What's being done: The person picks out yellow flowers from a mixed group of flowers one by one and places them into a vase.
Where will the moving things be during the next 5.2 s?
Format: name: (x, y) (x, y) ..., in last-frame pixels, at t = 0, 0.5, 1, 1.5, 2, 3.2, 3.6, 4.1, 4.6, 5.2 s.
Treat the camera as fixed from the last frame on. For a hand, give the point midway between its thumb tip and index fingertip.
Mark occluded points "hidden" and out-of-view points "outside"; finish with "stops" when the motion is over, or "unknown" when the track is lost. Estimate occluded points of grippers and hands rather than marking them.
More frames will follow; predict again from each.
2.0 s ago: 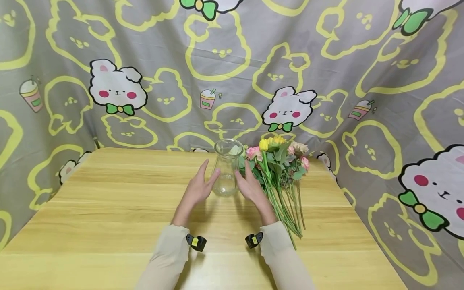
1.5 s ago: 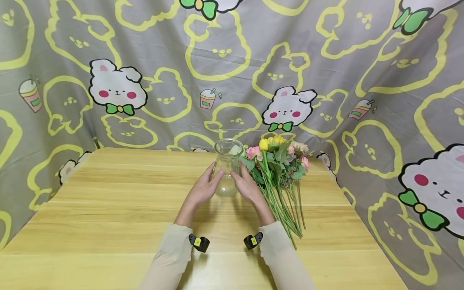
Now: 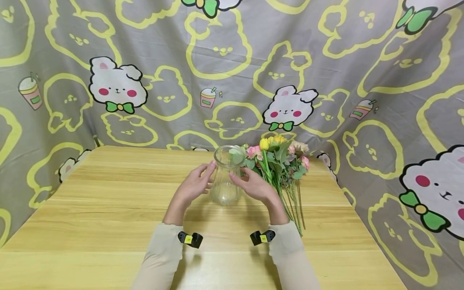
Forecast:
right hand: (235, 171) (237, 169) (241, 168) (241, 160) (240, 161) (239, 167) stops

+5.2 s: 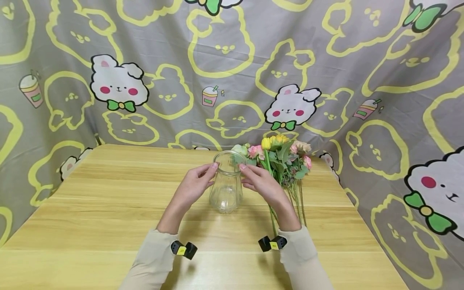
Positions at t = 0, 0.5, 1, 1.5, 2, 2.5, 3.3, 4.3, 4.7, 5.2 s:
yellow tulip: (268, 165) (268, 165) (268, 165) (268, 165) (268, 165) (268, 165) (268, 166) (271, 159) (272, 155) (271, 151)
right hand: (240, 166) (240, 166) (253, 160) (277, 160) (277, 171) (273, 178) (274, 183) (275, 173) (274, 167) (272, 165)

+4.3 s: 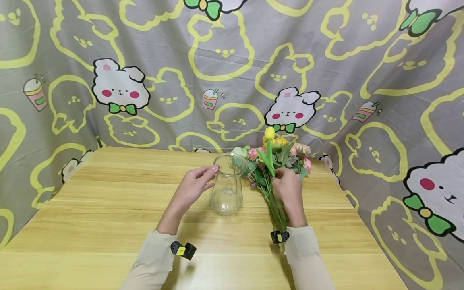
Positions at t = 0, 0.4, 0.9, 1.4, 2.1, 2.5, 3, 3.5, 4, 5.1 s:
yellow tulip: (270, 161) (272, 156) (271, 152) (265, 154) (259, 151) (262, 137) (268, 102) (272, 88) (252, 104) (222, 135)
right hand: (275, 175) (274, 169) (271, 167) (264, 169) (258, 166) (261, 153) (265, 121) (263, 106) (248, 126) (225, 154)

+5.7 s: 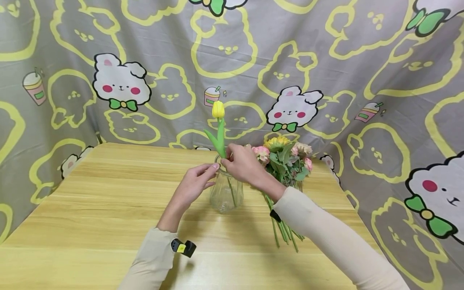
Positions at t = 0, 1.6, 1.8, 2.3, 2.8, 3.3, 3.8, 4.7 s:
right hand: (223, 161) (229, 156) (233, 152) (257, 144) (281, 158) (290, 167) (285, 175) (286, 179)

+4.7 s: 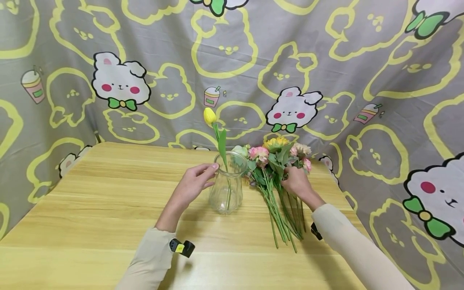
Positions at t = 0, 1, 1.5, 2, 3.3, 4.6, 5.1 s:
yellow sunflower: (281, 156) (281, 153) (282, 142) (281, 133) (294, 109) (273, 101) (251, 111)
right hand: (285, 179) (289, 174) (286, 167) (279, 159) (281, 131) (257, 130) (241, 141)

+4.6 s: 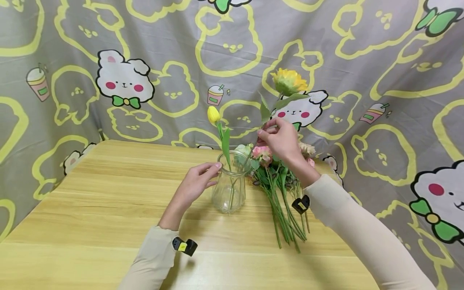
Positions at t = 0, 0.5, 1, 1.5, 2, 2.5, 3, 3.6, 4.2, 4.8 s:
yellow sunflower: (278, 101) (256, 111) (244, 117) (235, 121) (235, 125) stops
right hand: (261, 130) (245, 140) (238, 148) (235, 152) (237, 157) (236, 155) (238, 156) (237, 154) (244, 147) (256, 145)

